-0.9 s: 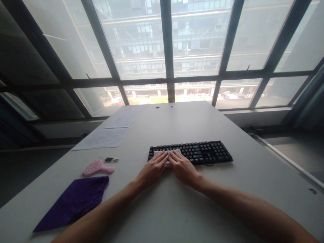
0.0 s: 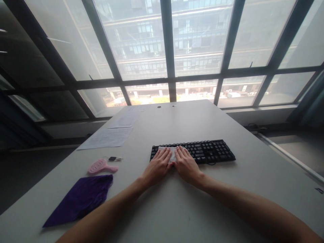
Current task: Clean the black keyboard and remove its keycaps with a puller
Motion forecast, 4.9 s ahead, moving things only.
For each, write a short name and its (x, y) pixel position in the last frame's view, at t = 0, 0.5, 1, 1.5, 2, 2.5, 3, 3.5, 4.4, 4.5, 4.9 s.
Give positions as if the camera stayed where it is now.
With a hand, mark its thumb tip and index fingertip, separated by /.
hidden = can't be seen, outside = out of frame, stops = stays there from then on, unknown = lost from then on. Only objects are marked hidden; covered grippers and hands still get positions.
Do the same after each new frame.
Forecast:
right hand: (173, 161)/(174, 150) (173, 159)/(174, 150) (173, 154)/(174, 146) (173, 153)/(172, 146) (174, 159)/(172, 150) (172, 162)/(172, 151) stops

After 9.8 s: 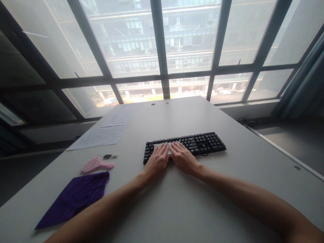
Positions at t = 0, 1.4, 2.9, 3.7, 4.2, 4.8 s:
white cleaning wipe: (169, 148) (170, 147) (169, 146) (174, 142) (176, 143) (172, 142)
left hand: (169, 156)/(170, 146) (169, 155)/(172, 148) (171, 155)/(170, 146) (179, 154)/(180, 141) (179, 154)/(176, 140) (181, 154)/(179, 140)
right hand: (171, 156)/(168, 146) (172, 152)/(174, 145) (168, 158)/(167, 149) (173, 152)/(174, 142) (174, 151)/(177, 141) (170, 145)/(173, 140)

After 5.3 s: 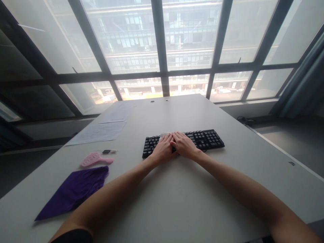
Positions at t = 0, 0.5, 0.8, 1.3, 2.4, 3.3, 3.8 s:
left hand: (179, 151)/(177, 135) (179, 150)/(179, 137) (178, 150)/(176, 137) (176, 146)/(177, 136) (176, 153)/(174, 138) (175, 156)/(175, 140) (172, 150)/(176, 142)
right hand: (170, 142)/(171, 134) (170, 142)/(172, 138) (171, 142)/(174, 137) (173, 140)/(176, 134) (171, 149)/(173, 137) (172, 151)/(172, 140) (175, 150)/(172, 142)

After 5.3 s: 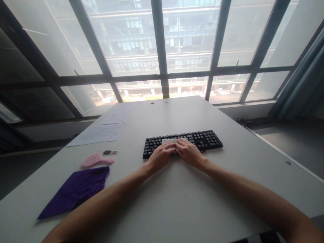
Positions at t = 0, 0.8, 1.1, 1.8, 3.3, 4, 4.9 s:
left hand: (174, 152)/(179, 150) (175, 151)/(180, 149) (175, 151)/(179, 146) (176, 155)/(180, 148) (172, 152)/(179, 148) (175, 148)/(176, 151) (174, 150)/(177, 144)
right hand: (177, 151)/(173, 144) (177, 150)/(175, 146) (177, 151)/(174, 145) (178, 150)/(174, 147) (177, 150)/(176, 151) (177, 150)/(174, 149) (180, 151)/(172, 145)

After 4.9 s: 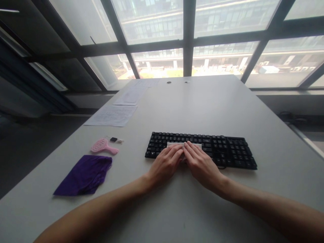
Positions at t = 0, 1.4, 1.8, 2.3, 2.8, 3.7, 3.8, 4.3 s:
left hand: (182, 158)/(188, 150) (179, 159)/(181, 144) (180, 161)/(182, 145) (177, 158)/(181, 145) (178, 156)/(182, 144) (181, 160)/(184, 145) stops
right hand: (190, 159)/(181, 148) (180, 161)/(181, 144) (179, 161)/(184, 143) (181, 158)/(184, 142) (182, 156)/(184, 141) (183, 156)/(184, 141) stops

